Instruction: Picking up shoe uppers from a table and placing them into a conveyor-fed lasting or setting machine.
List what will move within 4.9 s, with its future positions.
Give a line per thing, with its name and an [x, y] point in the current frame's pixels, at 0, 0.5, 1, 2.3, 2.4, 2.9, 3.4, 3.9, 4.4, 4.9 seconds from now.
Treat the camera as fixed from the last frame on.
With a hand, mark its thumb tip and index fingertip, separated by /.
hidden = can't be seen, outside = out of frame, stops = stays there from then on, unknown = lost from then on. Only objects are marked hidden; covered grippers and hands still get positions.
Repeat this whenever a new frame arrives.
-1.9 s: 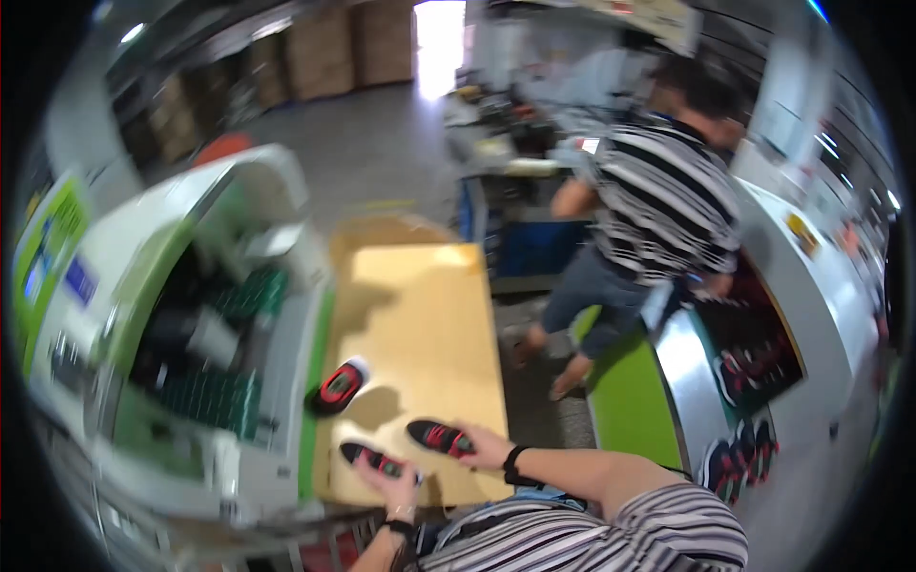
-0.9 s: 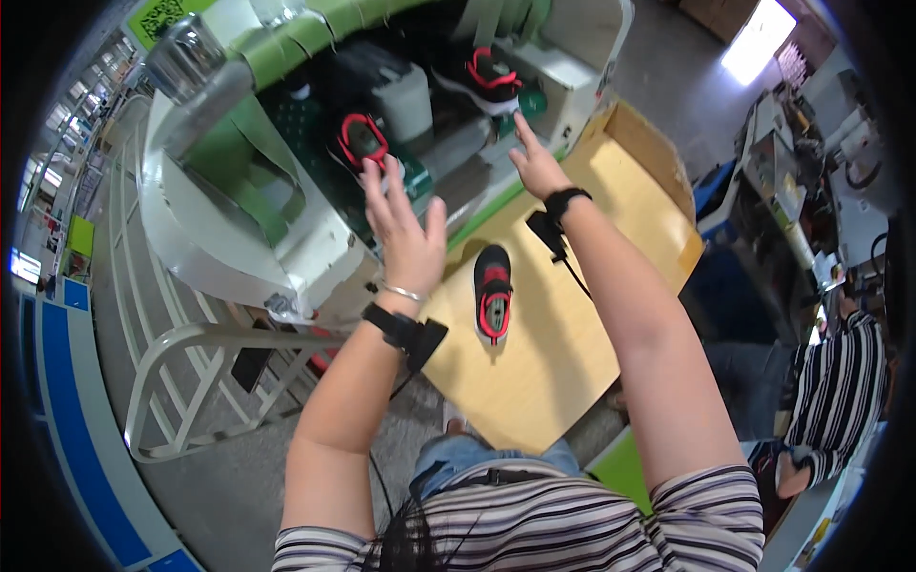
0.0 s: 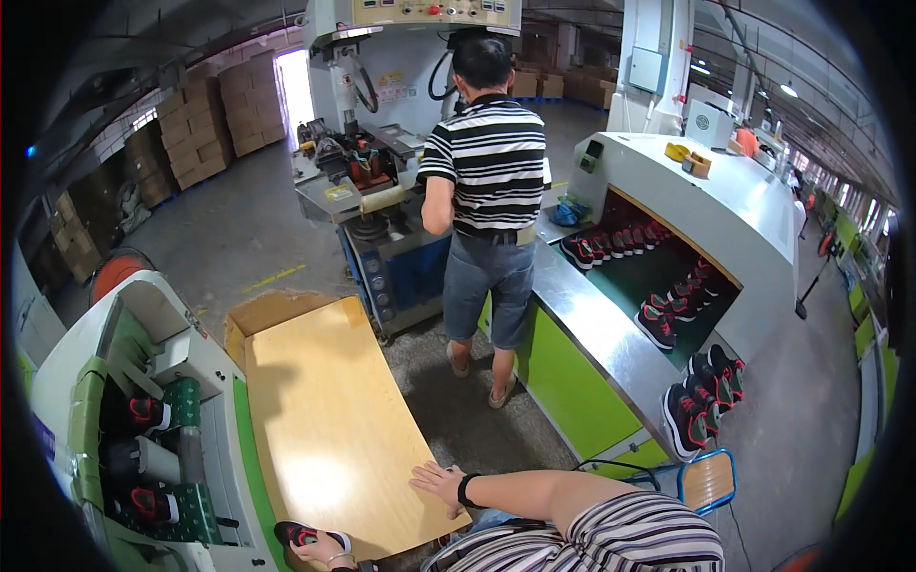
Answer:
black and red sneaker: [308, 538] [313, 535] [313, 537] [312, 535] [312, 534] [313, 534] [313, 533] [315, 534] [309, 537] [236, 507]
black and red sneaker: hidden hidden hidden hidden hidden hidden [311, 483] [311, 483] [311, 483] [247, 443]
left hand: [316, 534]/[286, 543] [347, 534]/[296, 537] [347, 531]/[293, 536] [349, 531]/[296, 535] [349, 531]/[296, 535] [348, 532]/[295, 535] [349, 530]/[296, 533] [353, 530]/[306, 524] [355, 526]/[305, 538] [266, 520]/[237, 525]

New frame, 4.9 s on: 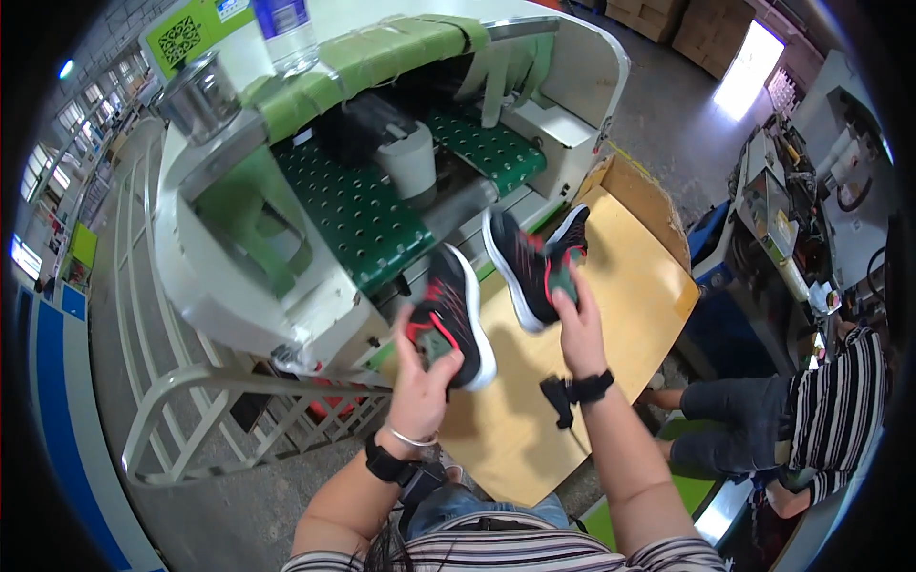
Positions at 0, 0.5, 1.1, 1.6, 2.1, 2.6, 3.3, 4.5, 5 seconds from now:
black and red sneaker: [451, 315] [357, 182] stops
black and red sneaker: [570, 233] [570, 233] [523, 342] [497, 400] [501, 400] [501, 400] [501, 400] [471, 299] [330, 165]
black and red sneaker: [527, 269] [476, 123] [476, 123] [476, 123] [476, 123] [476, 123] [476, 123] hidden hidden
black and red sneaker: hidden hidden hidden hidden [577, 273] [577, 273] [577, 273] [564, 222] [460, 114]
left hand: [453, 352]/[412, 305] [451, 327]/[415, 280] [466, 417]/[428, 364] [460, 404]/[437, 346] [456, 404]/[439, 349] [454, 399]/[436, 351] [466, 434]/[444, 373] [475, 333]/[433, 284] [448, 313]/[408, 269]
right hand: [552, 289]/[559, 260] [531, 196]/[550, 180] [520, 375]/[534, 331] [503, 450]/[521, 408] [503, 481]/[524, 432] [503, 483]/[524, 434] [551, 397]/[574, 372] [574, 250]/[600, 218] [493, 256]/[503, 216]

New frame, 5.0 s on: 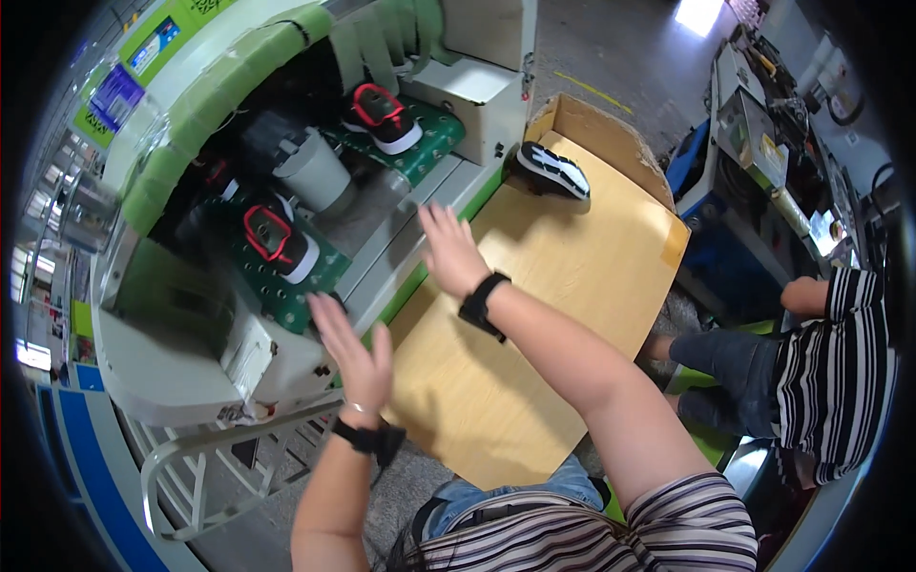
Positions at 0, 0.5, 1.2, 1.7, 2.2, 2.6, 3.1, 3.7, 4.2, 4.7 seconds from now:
black and red sneaker: [551, 172] [535, 177] [526, 358] [509, 413] [520, 423] [521, 423] [515, 426] [521, 425] [519, 427] [530, 420]
black and red sneaker: hidden hidden hidden hidden hidden hidden [484, 350] [484, 350] [501, 341] [475, 372]
left hand: [383, 330]/[326, 298] [445, 417]/[396, 380] [441, 408]/[395, 368] [436, 392]/[392, 348] [438, 388]/[392, 343] unknown
right hand: [426, 250]/[425, 203] [573, 209]/[591, 187] [527, 329]/[535, 305] [505, 435]/[509, 403] [512, 442]/[526, 416] [513, 442]/[530, 417] [511, 446]/[526, 421] [533, 455]/[546, 434] [507, 450]/[522, 423] [516, 440]/[534, 418]

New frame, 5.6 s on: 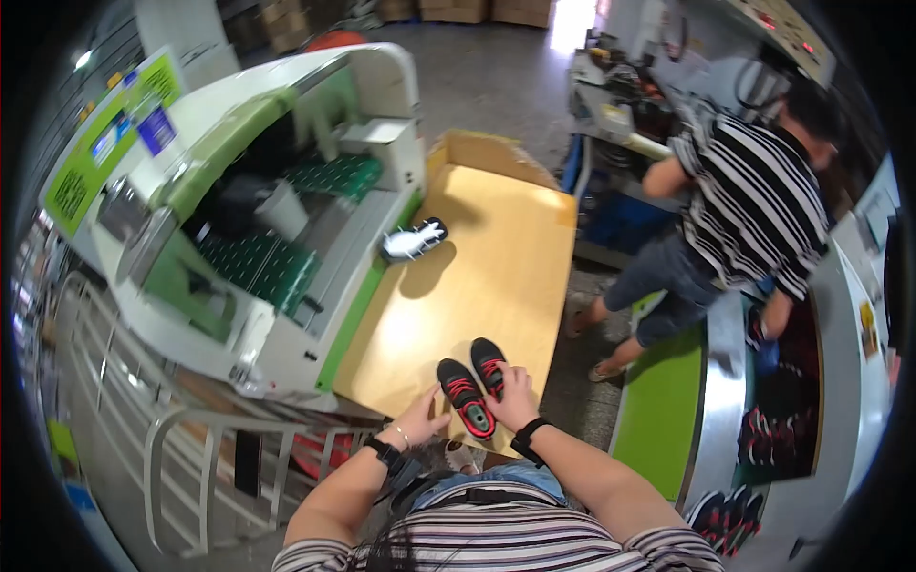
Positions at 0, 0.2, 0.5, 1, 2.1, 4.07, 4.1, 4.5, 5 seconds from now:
black and red sneaker: [490, 368] [491, 371] [493, 374] [508, 340] [486, 362] [489, 362] [490, 365] [493, 376] [493, 376]
black and red sneaker: [414, 240] [414, 240] [414, 240] [457, 265] [454, 432] [449, 421] stops
black and red sneaker: hidden hidden hidden hidden hidden [468, 184] [468, 184] [473, 178] [488, 209]
left hand: [449, 418]/[436, 382] [423, 403]/[400, 372] [400, 305]/[383, 316] [452, 301]/[438, 282] [430, 430]/[453, 417] [412, 379]/[385, 354] [417, 383]/[385, 356] [429, 394]/[385, 369] [432, 396]/[391, 372]
right hand: [490, 398]/[501, 365] [490, 402]/[501, 368] [502, 392]/[507, 359] [510, 365]/[515, 334] [491, 394]/[495, 359] [496, 371]/[509, 349] [492, 364]/[507, 356] [451, 221]/[456, 195] [480, 224]/[498, 200]

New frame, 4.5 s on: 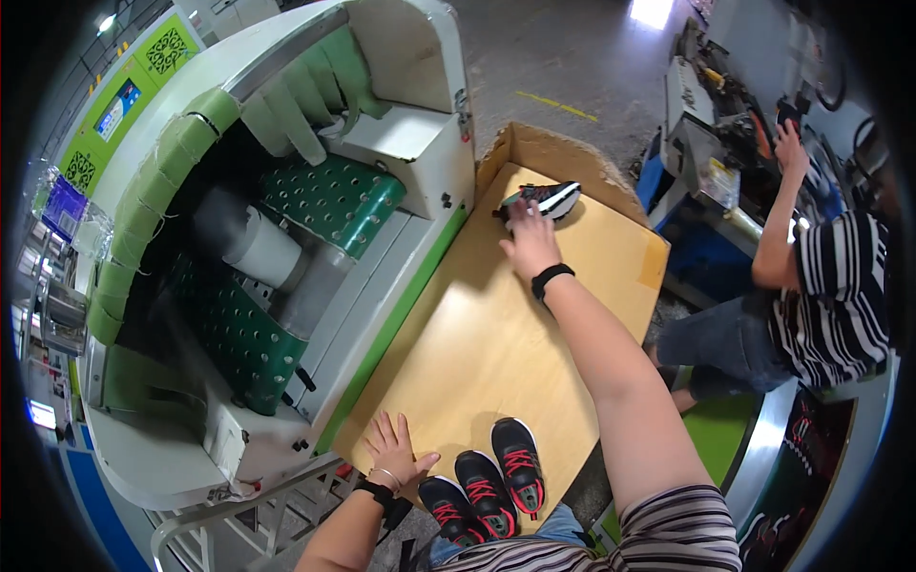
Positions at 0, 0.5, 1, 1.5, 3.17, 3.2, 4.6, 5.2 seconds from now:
black and red sneaker: [451, 511] [451, 511] [451, 511] [337, 370] [170, 283] stops
black and red sneaker: [541, 203] [554, 247] [561, 444] [508, 483] [512, 481] [509, 480] [531, 486] [521, 474]
left hand: [438, 459]/[395, 417] [442, 462]/[401, 421] [440, 438]/[406, 395] [306, 414]/[371, 388] [443, 464]/[411, 440] [433, 463]/[402, 441] [473, 527]/[496, 484] [483, 368]/[466, 332]
right hand: [502, 249]/[513, 212] [540, 255]/[569, 225] [576, 446]/[586, 400] [515, 489]/[538, 448] [515, 491]/[544, 475] [507, 490]/[535, 473] [526, 486]/[557, 463] [517, 494]/[546, 467]

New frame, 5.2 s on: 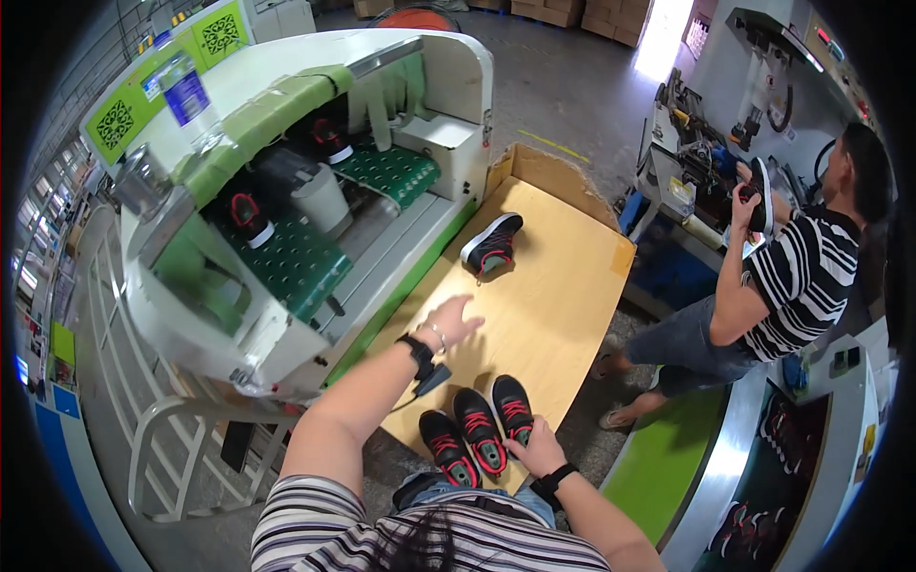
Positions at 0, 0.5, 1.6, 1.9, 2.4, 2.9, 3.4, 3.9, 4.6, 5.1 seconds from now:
black and red sneaker: [479, 429] [479, 429] [479, 429] [479, 429] [502, 413] [546, 360] [526, 329] [385, 160] [373, 158] [373, 158]
black and red sneaker: [512, 409] [547, 349] [352, 156] [352, 156] [352, 156] [352, 156] [352, 156] [352, 156] hidden hidden
black and red sneaker: [491, 245] [473, 267] [283, 243] stops
black and red sneaker: hidden hidden [379, 348] [379, 348] [379, 348] [477, 337] [472, 351] [307, 252] [292, 249] [292, 249]
left hand: [483, 321]/[470, 295] [473, 292]/[463, 287] [452, 415]/[427, 390] [444, 412]/[421, 388] [431, 369]/[395, 339] [444, 331]/[430, 325] [481, 402]/[454, 368] [322, 266]/[272, 259] [407, 411]/[388, 381] [409, 403]/[392, 373]
right hand: [506, 443]/[532, 422] [557, 385]/[569, 361] [530, 455]/[550, 413] [515, 431]/[522, 414] [512, 433]/[528, 402] [545, 393]/[569, 365] [522, 360]/[546, 327] [400, 184]/[410, 139] [513, 456]/[524, 410] [503, 457]/[523, 412]

